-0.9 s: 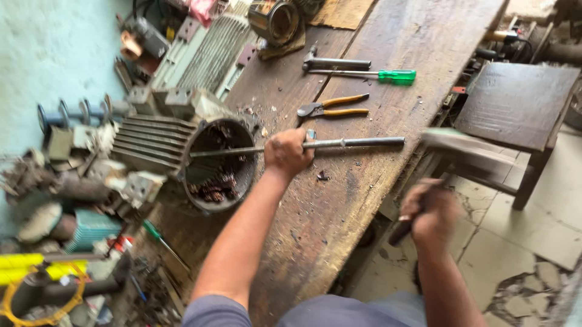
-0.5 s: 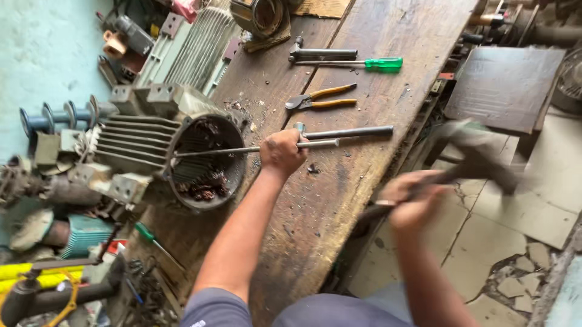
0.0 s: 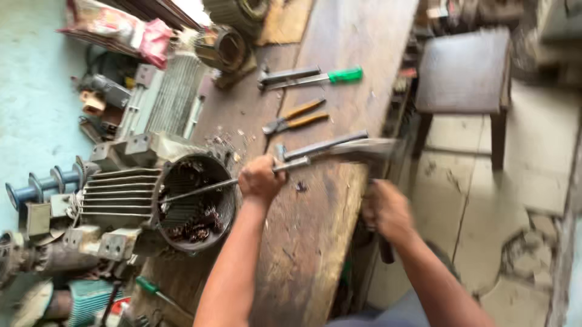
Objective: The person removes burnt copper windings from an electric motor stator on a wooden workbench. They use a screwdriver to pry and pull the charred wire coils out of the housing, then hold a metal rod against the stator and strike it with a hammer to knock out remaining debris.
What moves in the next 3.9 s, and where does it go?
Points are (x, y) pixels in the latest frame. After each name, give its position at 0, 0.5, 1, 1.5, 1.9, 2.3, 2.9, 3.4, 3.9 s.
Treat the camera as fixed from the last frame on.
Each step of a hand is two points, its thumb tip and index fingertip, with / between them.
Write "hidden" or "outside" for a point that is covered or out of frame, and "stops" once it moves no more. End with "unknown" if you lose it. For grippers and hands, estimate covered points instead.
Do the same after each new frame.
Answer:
heavy short-handled sledgehammer: (375, 176) (444, 167) (437, 175) (348, 182) (413, 174) (456, 173) (400, 178) (344, 187) (443, 181)
left hand: (282, 152)/(277, 158) (286, 167)/(281, 176) (275, 165)/(271, 174) (278, 167)/(273, 179) (280, 167)/(275, 172) (276, 165)/(272, 174) (269, 161)/(265, 172) (269, 160)/(267, 172) (274, 168)/(273, 180)
right hand: (385, 178)/(367, 191) (432, 194)/(404, 197) (425, 202)/(398, 193) (360, 192)/(351, 206) (400, 193)/(380, 202) (428, 202)/(404, 199) (390, 198)/(375, 207) (394, 187)/(381, 186) (410, 196)/(390, 204)

